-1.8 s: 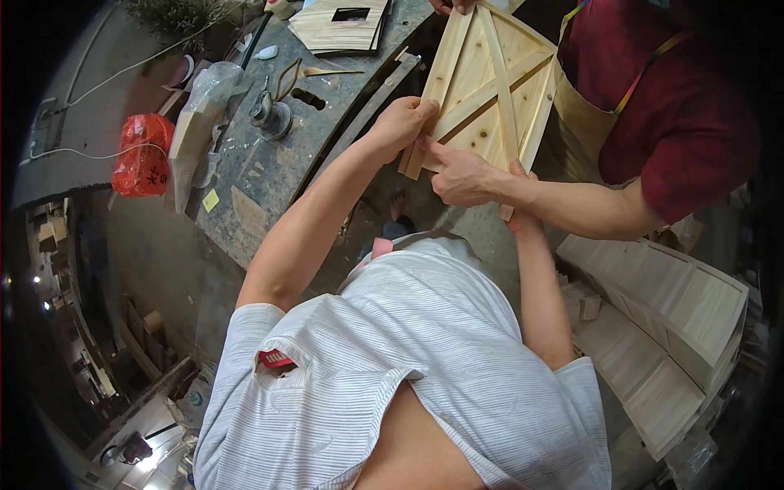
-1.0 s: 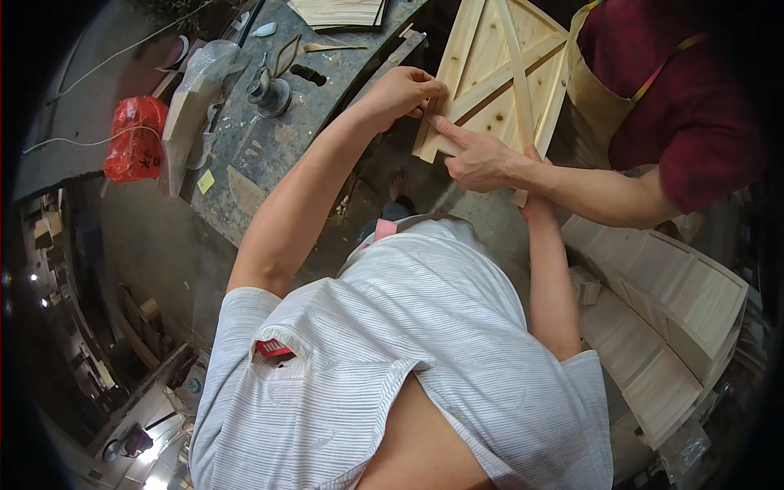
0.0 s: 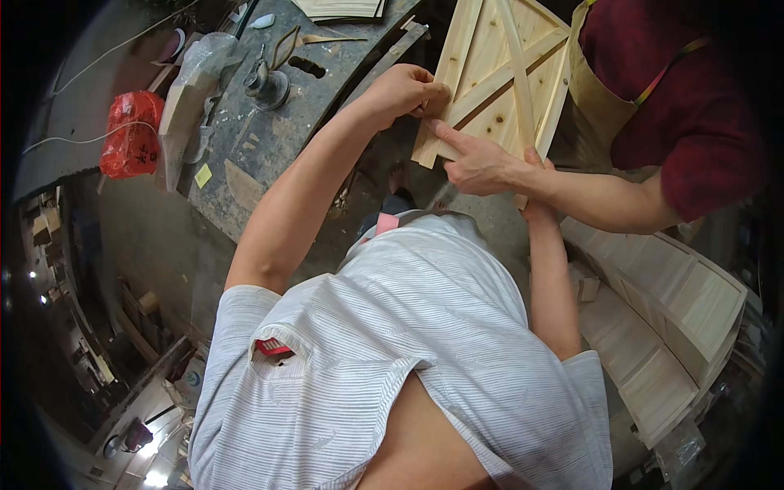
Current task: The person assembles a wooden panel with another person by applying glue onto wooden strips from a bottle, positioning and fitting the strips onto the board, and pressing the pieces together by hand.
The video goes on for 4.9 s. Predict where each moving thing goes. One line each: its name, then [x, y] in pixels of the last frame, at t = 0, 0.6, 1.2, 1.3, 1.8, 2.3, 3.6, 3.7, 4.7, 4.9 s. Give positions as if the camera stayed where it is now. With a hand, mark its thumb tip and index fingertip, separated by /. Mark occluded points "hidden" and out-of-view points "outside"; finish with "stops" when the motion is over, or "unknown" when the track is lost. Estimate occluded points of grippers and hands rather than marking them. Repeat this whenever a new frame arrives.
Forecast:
wooden panel with X brace: [503, 78] [504, 86] [502, 87] [506, 91] [499, 95] [493, 101] [496, 101] stops
left hand: [447, 90]/[441, 94] [452, 91]/[446, 96] [444, 101]/[436, 99] [428, 115]/[425, 105] [425, 178]/[421, 149] [425, 178]/[416, 151] [422, 176]/[419, 150] [423, 175]/[419, 149] [425, 172]/[425, 149] [426, 170]/[424, 147]
right hand: [532, 148]/[519, 139] [532, 147]/[521, 139] [531, 147]/[524, 145] [534, 151]/[525, 147] [535, 149]/[520, 145] [505, 132]/[488, 128] [537, 148]/[519, 141] stops

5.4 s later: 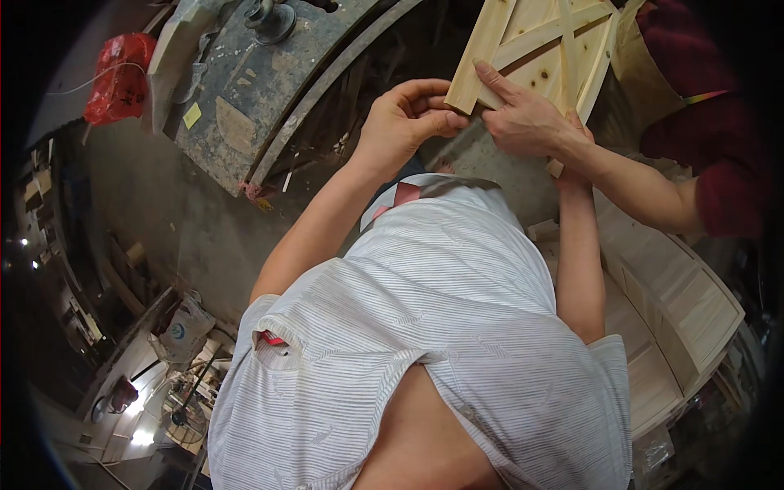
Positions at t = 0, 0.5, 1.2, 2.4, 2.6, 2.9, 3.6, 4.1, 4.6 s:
left hand: [455, 113]/[453, 89] [460, 104]/[451, 112] [459, 105]/[451, 116] outside/[488, 10] outside outside outside outside outside
right hand: [574, 112]/[553, 103] [568, 115]/[549, 109] [563, 117]/[550, 111] [569, 125]/[554, 114] [569, 123]/[553, 116] [566, 133]/[557, 129] [570, 130]/[557, 120] [570, 128]/[556, 117] [568, 133]/[560, 131]

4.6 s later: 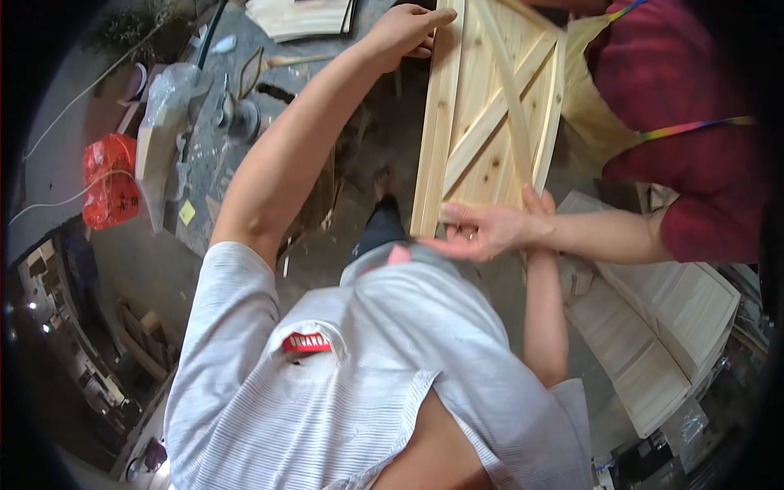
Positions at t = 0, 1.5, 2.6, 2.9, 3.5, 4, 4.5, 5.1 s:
wooden panel with X brace: [494, 113] [492, 131] [496, 118] [492, 132] [471, 127] stops
left hand: [454, 17]/[448, 35] [420, 222]/[415, 226] [404, 224]/[411, 233] [397, 237]/[405, 240] [364, 275]/[367, 271] [315, 264]/[317, 263] [268, 257]/[254, 254] [272, 265]/[251, 251]
right hand: [525, 189]/[521, 183] [521, 182]/[516, 176] [515, 174]/[507, 173] [516, 172]/[502, 173] [495, 208]/[486, 210] [463, 240]/[454, 248] [453, 263]/[446, 263] [428, 265]/[423, 269]

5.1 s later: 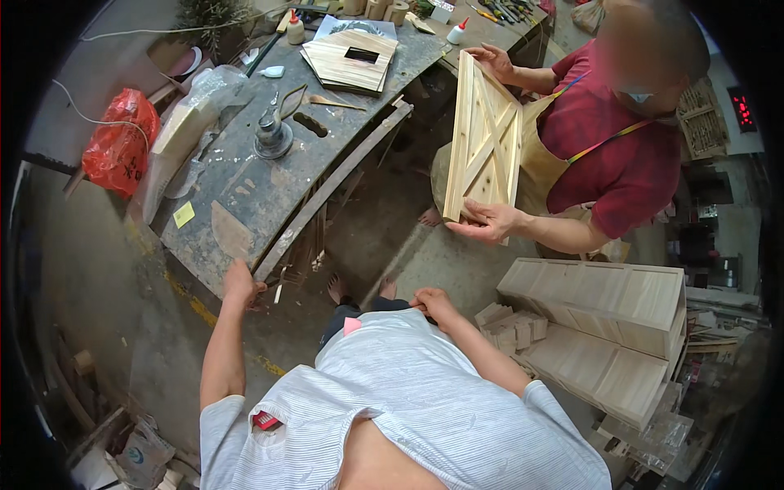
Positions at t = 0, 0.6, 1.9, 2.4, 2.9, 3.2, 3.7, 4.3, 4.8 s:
right hand: [419, 293]/[414, 299] [445, 294]/[440, 298] [442, 287]/[438, 291] [441, 286]/[437, 292] [437, 286]/[432, 291] [439, 286]/[433, 292] [435, 288]/[430, 294] [435, 289]/[430, 294] [475, 238]/[478, 212]

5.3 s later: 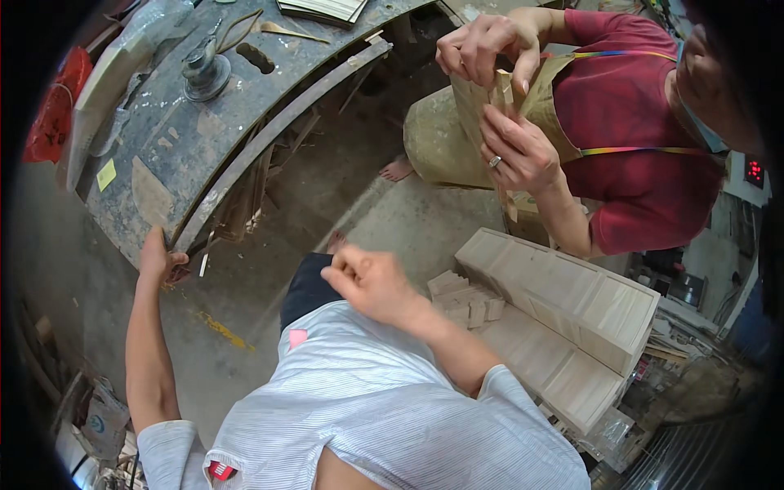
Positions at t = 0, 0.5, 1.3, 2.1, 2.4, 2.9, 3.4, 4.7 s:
wooden panel with X brace: [479, 110] [479, 110] [479, 110] [497, 124] [489, 120] [503, 125] [502, 120] [472, 114]
left hand: [180, 258]/[162, 237] [182, 262]/[163, 242] [180, 262]/[162, 242] [445, 136]/[457, 89] [451, 141]/[461, 99] [458, 143]/[471, 118] [462, 142]/[472, 117] [444, 143]/[454, 93]
right hand: [333, 269]/[343, 267] [331, 281]/[347, 279] [436, 269]/[432, 268] [505, 194]/[485, 181] [500, 188]/[480, 175] stops

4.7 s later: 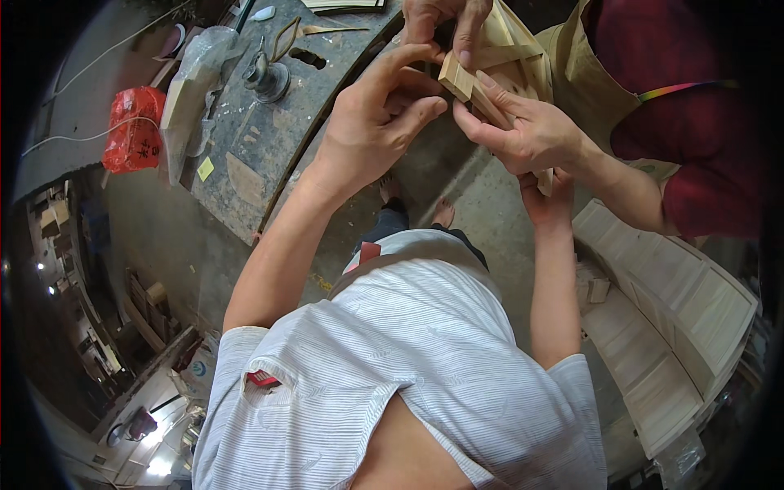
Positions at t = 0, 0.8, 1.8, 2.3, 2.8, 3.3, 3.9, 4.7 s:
wooden panel with X brace: [506, 69] [499, 59] [499, 59] [499, 59] [499, 59] [499, 59] [499, 59] [491, 62]
left hand: [437, 104]/[434, 54] [276, 214]/[259, 207] stops
right hand: [561, 146]/[543, 133] [513, 204]/[501, 205] [500, 221]/[491, 222] [497, 222]/[487, 223] [495, 221]/[486, 222] [492, 220]/[483, 222] [462, 142]/[484, 126] [467, 136]/[486, 136]

